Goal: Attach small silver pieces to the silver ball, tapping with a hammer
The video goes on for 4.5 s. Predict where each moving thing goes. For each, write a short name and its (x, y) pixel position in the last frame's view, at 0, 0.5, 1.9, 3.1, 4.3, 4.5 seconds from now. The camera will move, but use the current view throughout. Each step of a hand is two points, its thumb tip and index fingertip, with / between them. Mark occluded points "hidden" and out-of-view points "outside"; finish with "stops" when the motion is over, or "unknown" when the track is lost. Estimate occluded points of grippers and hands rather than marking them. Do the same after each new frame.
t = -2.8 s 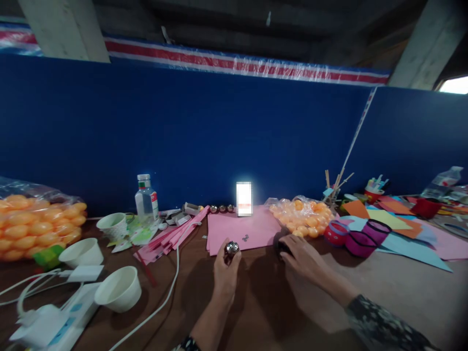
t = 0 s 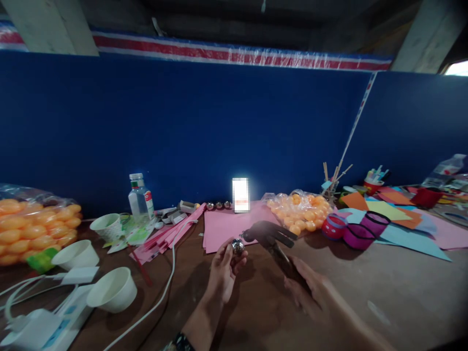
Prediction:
claw hammer with wooden handle: (285, 263) (280, 267) (279, 264) (279, 264) (279, 266) (277, 269)
right hand: (287, 279)/(279, 260) (280, 280)/(271, 264) (280, 278)/(273, 260) (279, 278)/(271, 257) (279, 282)/(272, 263) (279, 281)/(271, 264)

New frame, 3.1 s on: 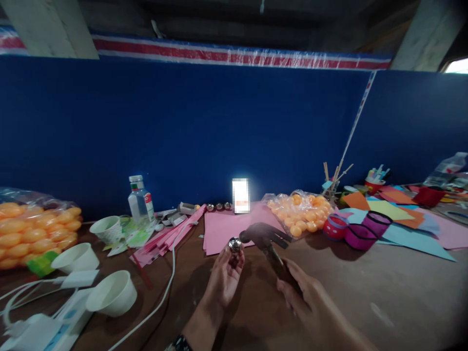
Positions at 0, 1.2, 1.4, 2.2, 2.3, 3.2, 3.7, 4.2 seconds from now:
claw hammer with wooden handle: (279, 266) (280, 268) (278, 271) (279, 270) (286, 267) (319, 257) (317, 256) (327, 261)
right hand: (280, 281)/(272, 259) (280, 285)/(272, 265) (279, 284)/(271, 266) (282, 283)/(273, 266) (288, 278)/(279, 260) (309, 255)/(301, 241) (298, 242)/(292, 232) (257, 237)/(252, 231)

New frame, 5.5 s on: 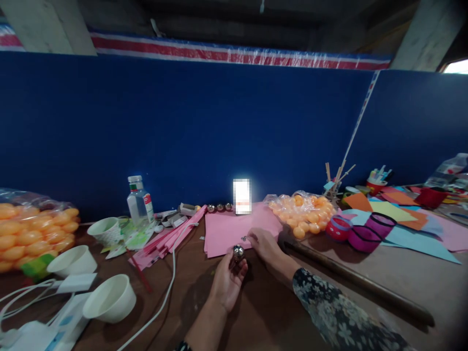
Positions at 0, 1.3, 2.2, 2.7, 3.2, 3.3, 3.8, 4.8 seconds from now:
right hand: (251, 237)/(249, 241) (253, 253)/(253, 256) (252, 254)/(251, 257) stops

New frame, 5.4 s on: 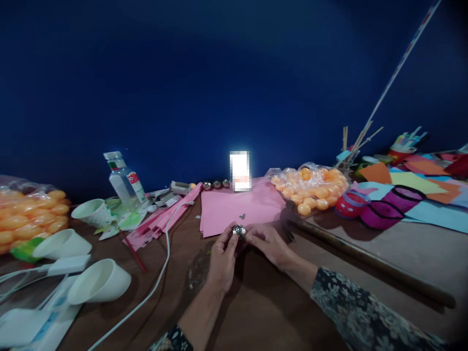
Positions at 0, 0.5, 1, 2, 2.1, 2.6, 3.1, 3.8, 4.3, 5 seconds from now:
shiny silver ball: (239, 232) (240, 233) (240, 233) (241, 233) (242, 232) (239, 235) (226, 230) (227, 229) (231, 231) (238, 233)
right hand: (248, 237)/(248, 242) (248, 238)/(248, 244) (246, 237)/(245, 234) (246, 242)/(242, 224) (247, 240)/(243, 224) (247, 243)/(242, 228) (253, 215)/(247, 210) (250, 211)/(248, 215) (249, 232)/(248, 236) (246, 239)/(246, 240)

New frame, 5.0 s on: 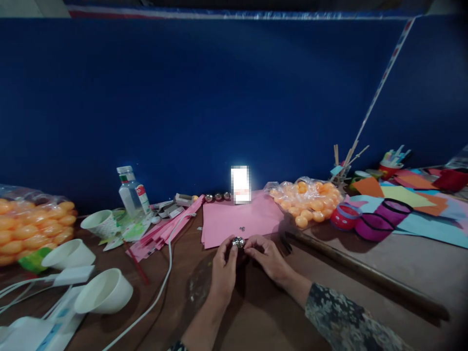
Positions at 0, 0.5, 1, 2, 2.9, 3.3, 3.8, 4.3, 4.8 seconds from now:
claw hammer with wooden handle: (340, 258) (340, 258) (340, 258) (340, 258) (340, 258) (340, 258) (340, 258) (340, 258) (325, 250)
left hand: (237, 246)/(234, 236) (238, 247)/(235, 237) (238, 247)/(235, 237) (237, 248)/(236, 235) (238, 248)/(235, 234) (239, 249)/(237, 236) (239, 248)/(236, 235) (238, 245)/(235, 234) (227, 244)/(228, 234)
right hand: (246, 249)/(246, 251) (247, 249)/(247, 251) (248, 248)/(247, 251) (246, 250)/(247, 253) (245, 250)/(247, 253) (245, 250)/(247, 253) (244, 247)/(247, 248) (244, 249)/(243, 246) (315, 249)/(310, 237)

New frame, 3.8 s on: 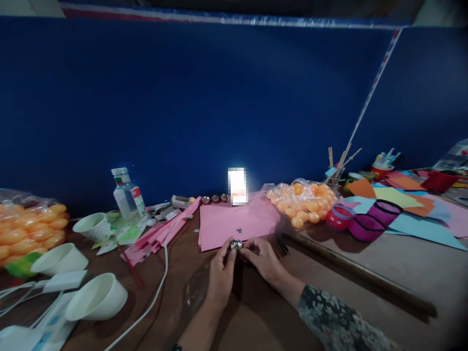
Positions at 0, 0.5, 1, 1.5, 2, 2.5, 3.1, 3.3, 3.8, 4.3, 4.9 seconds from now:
shiny silver ball: (235, 246) (232, 245) (227, 244) (228, 244) (230, 244) (229, 243) (233, 243) (235, 244) (236, 244) (229, 243) (225, 245)
claw hammer with wooden handle: (333, 257) (333, 257) (319, 251) (306, 250) (271, 270) (278, 262) (279, 265) (281, 269) (279, 273) (293, 255) (305, 246)
left hand: (235, 250)/(233, 237) (235, 247)/(231, 236) (224, 246)/(224, 236) (224, 245)/(225, 240) (229, 250)/(228, 240) (228, 247)/(230, 243) (229, 250)/(229, 239) (229, 249)/(231, 236) (233, 251)/(232, 239) (227, 248)/(225, 237) (221, 244)/(229, 242)
right hand: (240, 249)/(243, 250) (241, 251)/(240, 248) (310, 249)/(305, 238) (309, 255)/(303, 243) (278, 280)/(273, 281) (281, 276)/(271, 270) (285, 282)/(276, 270) (284, 284)/(275, 269) (282, 288)/(272, 272) (294, 262)/(285, 245) (303, 246)/(299, 236)

